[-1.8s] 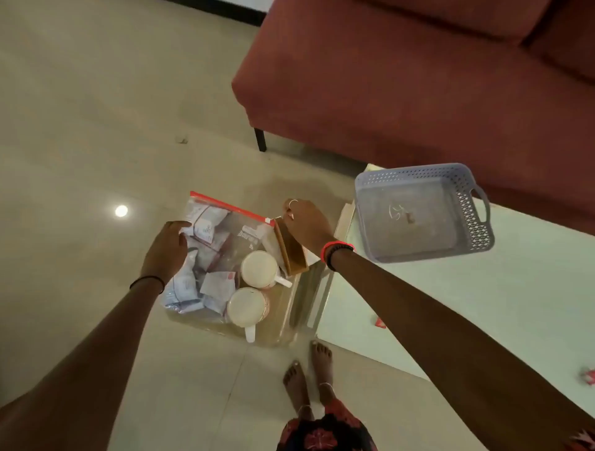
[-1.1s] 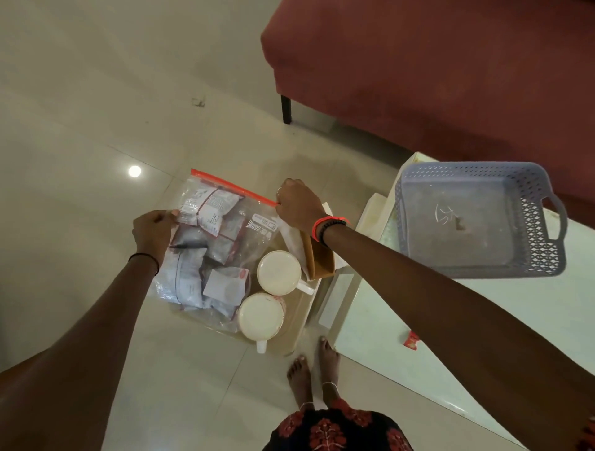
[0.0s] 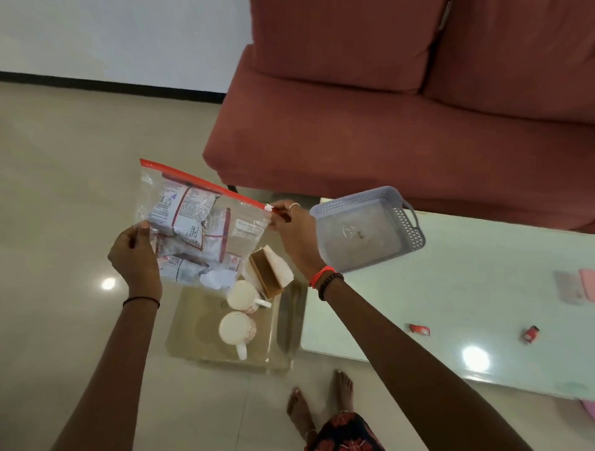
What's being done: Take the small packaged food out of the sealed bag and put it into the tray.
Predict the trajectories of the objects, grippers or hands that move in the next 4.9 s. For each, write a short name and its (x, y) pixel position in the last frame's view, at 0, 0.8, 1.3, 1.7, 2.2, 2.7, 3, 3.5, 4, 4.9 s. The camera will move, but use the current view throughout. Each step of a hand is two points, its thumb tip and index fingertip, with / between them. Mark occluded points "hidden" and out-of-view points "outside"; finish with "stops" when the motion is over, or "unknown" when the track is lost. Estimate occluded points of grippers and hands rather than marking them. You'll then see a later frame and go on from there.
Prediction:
clear zip bag with red seal: (200, 226) (396, 233) (475, 257) (470, 254) (464, 235) (464, 244) (452, 249) (423, 255) (415, 244) (391, 212)
left hand: (142, 223)/(143, 224) (347, 231)/(345, 235) (480, 234)/(476, 226) (476, 229)/(468, 225) (403, 243)/(395, 242) (451, 235)/(445, 234) (441, 230)/(433, 232) (411, 221)/(405, 224) (400, 212)/(395, 214) (380, 174)/(376, 180)
right hand: (273, 213)/(269, 210) (472, 220)/(462, 215) (493, 230)/(480, 232) (517, 227)/(506, 228) (533, 210)/(524, 208) (504, 213)/(495, 213) (493, 216)/(487, 215) (425, 254)/(412, 253) (390, 257)/(386, 254) (458, 168)/(448, 145)

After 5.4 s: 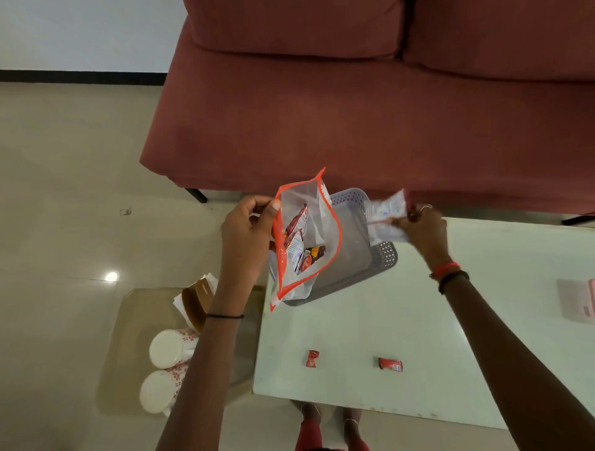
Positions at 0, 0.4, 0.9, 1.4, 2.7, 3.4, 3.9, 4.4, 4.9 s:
clear zip bag with red seal: (303, 240) (296, 236) (289, 243) (300, 257) (323, 305) (307, 286) (292, 246) (286, 224) (286, 229)
white and red snack packet: (387, 219) (377, 244) (377, 243) hidden hidden (380, 245) stops
white and red snack packet: hidden hidden hidden hidden (332, 293) (370, 155) (376, 202) (364, 211) (361, 211)
left hand: (273, 199)/(274, 203) (265, 202)/(267, 204) (262, 212)/(262, 213) (275, 222)/(275, 224) (306, 258)/(308, 262) (288, 243)/(288, 246) (270, 207)/(272, 211) (265, 195)/(269, 197) (267, 202)/(271, 203)
right hand: (387, 219)/(402, 221) (376, 244)/(388, 240) (378, 242)/(395, 229) (318, 234)/(314, 231) (349, 280)/(325, 265) (400, 137)/(391, 122) (388, 192)/(391, 195) (375, 200)/(376, 203) (371, 196)/(377, 193)

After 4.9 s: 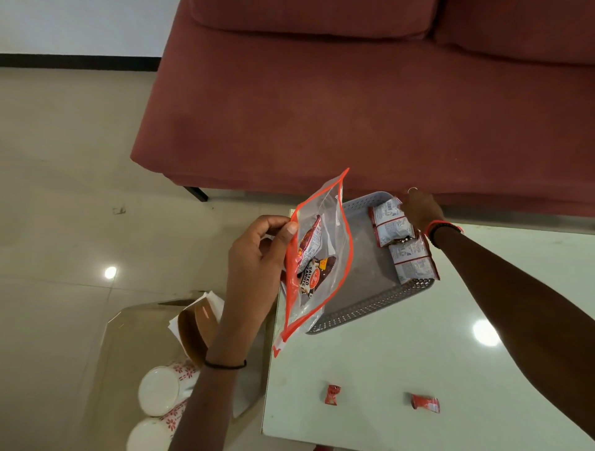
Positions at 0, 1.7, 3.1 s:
clear zip bag with red seal: (316, 260) (413, 368) (335, 286)
white and red snack packet: (391, 221) (402, 228) (402, 228)
left hand: (289, 222)/(295, 225) (376, 311)/(366, 298) (306, 236)/(307, 237)
right hand: (405, 203)/(411, 198) (405, 378)/(387, 368) (421, 263)/(424, 262)

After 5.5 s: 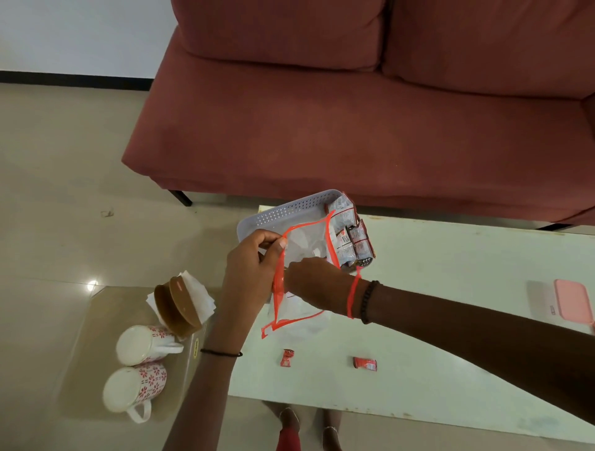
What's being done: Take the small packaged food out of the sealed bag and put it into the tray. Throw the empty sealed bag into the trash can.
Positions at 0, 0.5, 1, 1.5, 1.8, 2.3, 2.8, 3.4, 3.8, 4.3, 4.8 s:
clear zip bag with red seal: (303, 274) (295, 288) (262, 255) (246, 231) (248, 230) (249, 225) (263, 244) (306, 269) (361, 312) (412, 360) outside
white and red snack packet: hidden (307, 217) (354, 185) (336, 217) (334, 218) (328, 214) stops
left hand: (281, 236)/(278, 234) (259, 237)/(261, 239) (240, 214)/(242, 217) (221, 201)/(224, 202) (221, 201)/(224, 203) (228, 197)/(231, 199) (228, 200)/(232, 201) (355, 319)/(343, 266) (365, 330)/(341, 277) (389, 373)/(398, 354) outside/(579, 424)
right hand: (299, 278)/(294, 279) (340, 204)/(335, 201) (357, 194)/(357, 192) (334, 217)/(333, 216) (333, 214)/(337, 212) (309, 229)/(313, 192) (299, 234)/(297, 229) (343, 270)/(348, 245) (380, 301)/(371, 305) (437, 398)/(440, 335) outside

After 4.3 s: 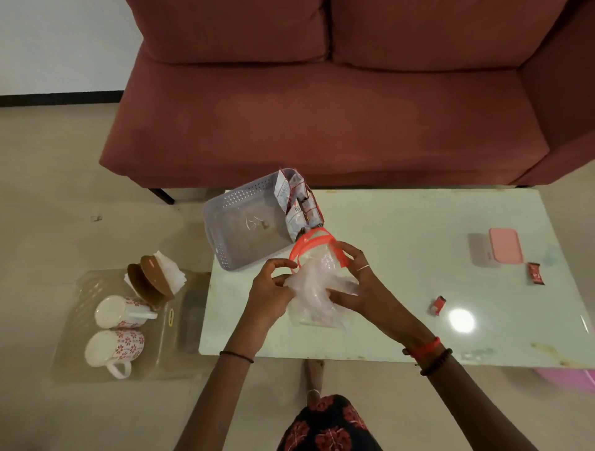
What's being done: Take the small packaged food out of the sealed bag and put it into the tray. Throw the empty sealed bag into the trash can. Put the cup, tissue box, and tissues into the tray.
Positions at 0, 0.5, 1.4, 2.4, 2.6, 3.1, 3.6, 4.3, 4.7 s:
clear zip bag with red seal: (318, 279) (454, 369) outside outside outside outside hidden hidden hidden
left hand: (296, 289)/(300, 272) (447, 353)/(441, 310) outside outside outside (428, 300)/(430, 292) (223, 340)/(228, 329) (130, 347)/(102, 345) (129, 341)/(84, 336)
right hand: (326, 298)/(330, 252) (463, 384)/(447, 368) outside outside outside (499, 304)/(494, 283) (304, 296)/(300, 274) (159, 313)/(157, 300) (119, 317)/(112, 295)

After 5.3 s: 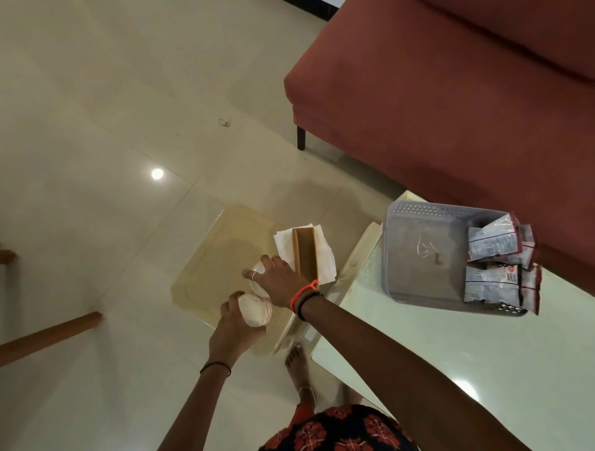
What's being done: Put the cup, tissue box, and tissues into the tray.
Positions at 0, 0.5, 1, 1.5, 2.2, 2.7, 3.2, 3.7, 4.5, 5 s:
white mug with red flowers: (253, 310) (234, 316) (287, 276) (379, 244) (412, 233) (460, 229) (464, 235) stops
white mug with red flowers: (262, 279) (258, 295) (353, 286) (460, 273) (456, 273) (467, 277) (470, 278) (478, 278) (472, 278) (472, 278)
brown wooden tissue holder: (305, 253) (305, 253) (305, 253) (305, 253) (305, 253) (305, 253) (305, 253) (305, 253) (305, 257) (321, 246)
left hand: (269, 332)/(243, 295) (253, 338)/(222, 301) (309, 310)/(286, 256) (402, 272)/(393, 219) (425, 256)/(422, 208) (466, 250)/(470, 212) (459, 252)/(472, 218) (453, 232)/(459, 207) (301, 254)/(292, 255) (316, 242)/(316, 248)
right hand: (272, 283)/(248, 266) (274, 304)/(252, 280) (356, 305)/(374, 262) (459, 279)/(492, 265) (449, 266)/(485, 268) (481, 283)/(502, 273) (493, 290)/(501, 281) (487, 283)/(493, 273) (316, 267)/(322, 258) (335, 260)/(335, 243)

